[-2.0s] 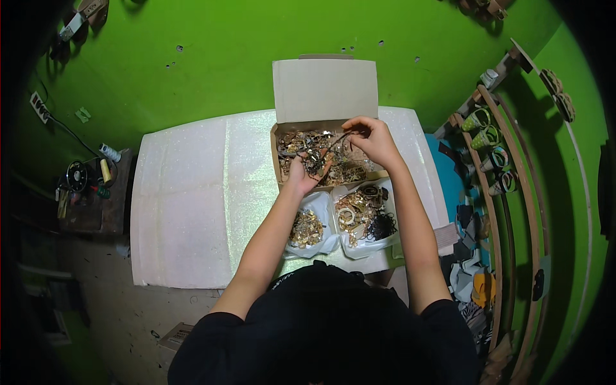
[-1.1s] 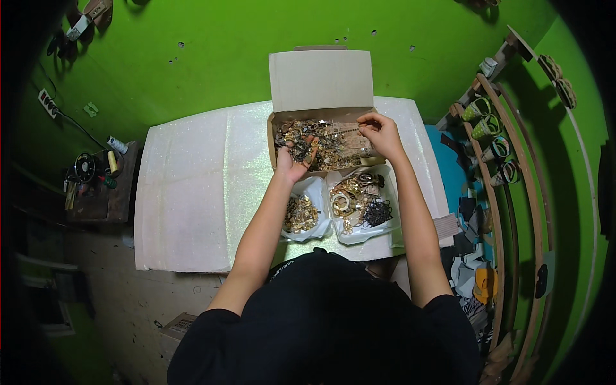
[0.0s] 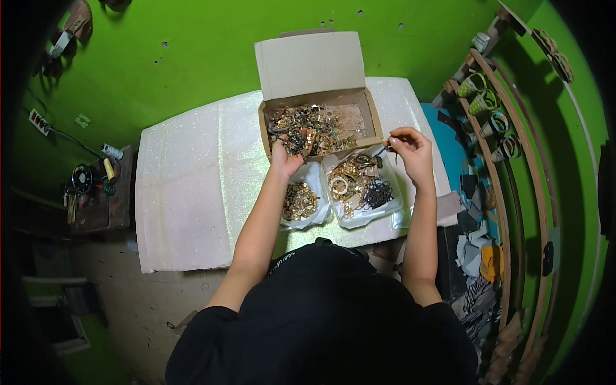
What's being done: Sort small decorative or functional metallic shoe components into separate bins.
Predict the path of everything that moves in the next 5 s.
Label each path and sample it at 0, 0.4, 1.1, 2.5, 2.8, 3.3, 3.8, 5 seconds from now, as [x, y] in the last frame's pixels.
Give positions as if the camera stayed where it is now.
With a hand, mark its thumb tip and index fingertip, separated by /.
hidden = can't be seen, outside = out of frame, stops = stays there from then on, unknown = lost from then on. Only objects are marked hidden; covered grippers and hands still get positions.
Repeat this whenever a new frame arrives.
long dark strap ornament: [379, 152] [391, 185] hidden hidden hidden hidden hidden hidden
small gold metal ornament: hidden hidden hidden [306, 128] [311, 123] [309, 121] [306, 133] [350, 174]
right hand: [392, 139]/[392, 134] [400, 174]/[400, 170] [356, 164]/[357, 160] [299, 131]/[307, 130] [307, 121]/[311, 127] [299, 121]/[305, 120] [295, 138]/[299, 134] [349, 177]/[349, 175]

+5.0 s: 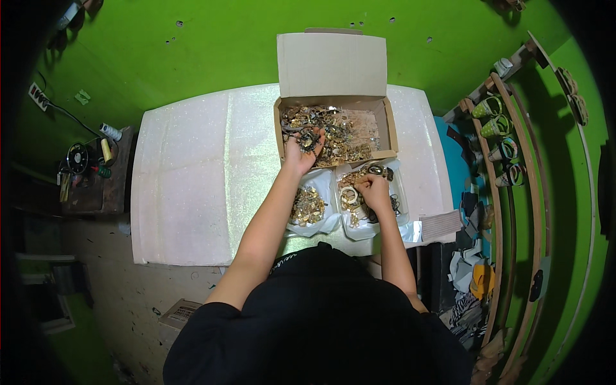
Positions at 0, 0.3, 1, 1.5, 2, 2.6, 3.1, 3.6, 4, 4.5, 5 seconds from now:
small gold metal ornament: [361, 183] [373, 175] [348, 189] hidden hidden hidden hidden hidden hidden hidden hidden
tiny metal fitting: hidden hidden hidden hidden [328, 143] [318, 169] hidden hidden hidden hidden hidden
dark strap ornament: hidden hidden hidden hidden hidden hidden hidden [317, 121] [314, 106] [382, 160] [391, 201]
right hand: [360, 186]/[360, 183] [376, 174]/[375, 173] [353, 191]/[351, 189] [316, 146]/[312, 139] [330, 146]/[330, 144] [321, 173]/[321, 167] [309, 145]/[315, 140] [317, 112]/[317, 116] [331, 96]/[326, 99] [400, 148]/[394, 152] [392, 196]/[396, 198]

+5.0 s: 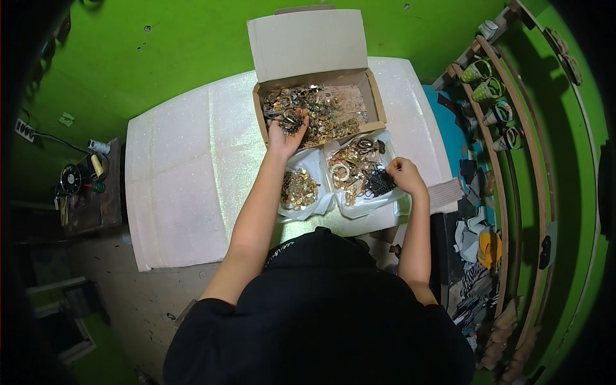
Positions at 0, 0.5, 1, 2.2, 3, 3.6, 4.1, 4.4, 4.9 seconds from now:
dark strap ornament: hidden hidden [302, 114] [325, 95] [398, 166] hidden hidden hidden hidden
dark strap ornament: hidden hidden hidden hidden hidden hidden hidden [299, 113] [312, 101]
right hand: [387, 170]/[392, 171] [373, 163]/[380, 164] [308, 122]/[306, 115] [337, 88]/[337, 82] [406, 153]/[402, 152] [365, 151]/[369, 148] [298, 122]/[296, 114] [303, 114]/[304, 110] [313, 98]/[314, 97]

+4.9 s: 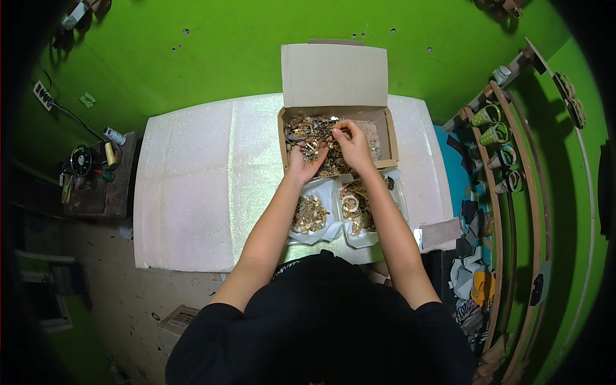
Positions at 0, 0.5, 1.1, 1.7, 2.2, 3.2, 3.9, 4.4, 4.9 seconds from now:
dark strap ornament: [332, 134] [342, 120] [403, 151] [396, 209] [383, 216] hidden hidden hidden hidden
thin dark strap ornament: hidden hidden hidden hidden hidden hidden [313, 139] [318, 129] [382, 173]
right hand: [334, 131]/[334, 130] [350, 112]/[347, 112] [408, 145]/[406, 143] [398, 208]/[400, 208] [383, 224]/[383, 221] [327, 156]/[331, 151] [324, 145]/[326, 145] [324, 127]/[322, 127] [385, 169]/[385, 170]

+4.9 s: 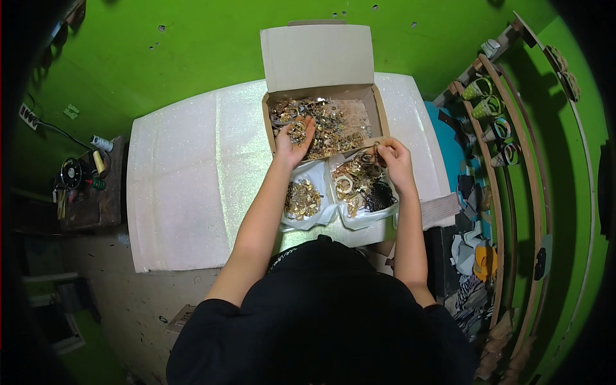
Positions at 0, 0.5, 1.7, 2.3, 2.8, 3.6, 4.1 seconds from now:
thin dark strap ornament: [375, 151] [388, 191] hidden hidden hidden hidden hidden
few small gold metal fittings: hidden hidden hidden [308, 123] [306, 129] [311, 139] [310, 135]
right hand: [378, 147]/[378, 148] [393, 189]/[393, 190] [310, 130]/[305, 117] [311, 127]/[313, 122] [306, 130]/[310, 124] [310, 145]/[313, 138] [311, 138]/[306, 121]

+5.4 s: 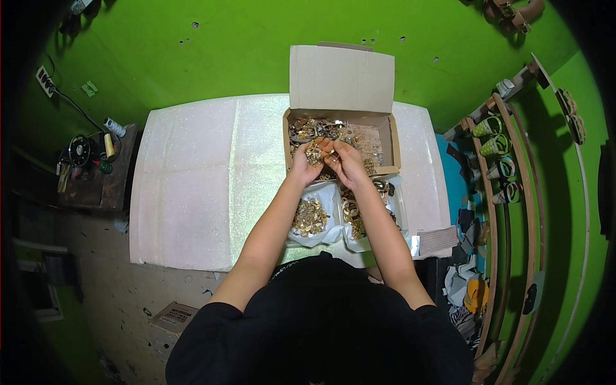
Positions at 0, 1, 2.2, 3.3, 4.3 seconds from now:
few small gold metal fittings: [333, 154] [342, 147] [364, 164] [357, 221] hidden
right hand: [340, 139]/[330, 145] [343, 140]/[336, 140] [362, 165]/[359, 166] [358, 222]/[360, 221] [319, 149]/[314, 141]

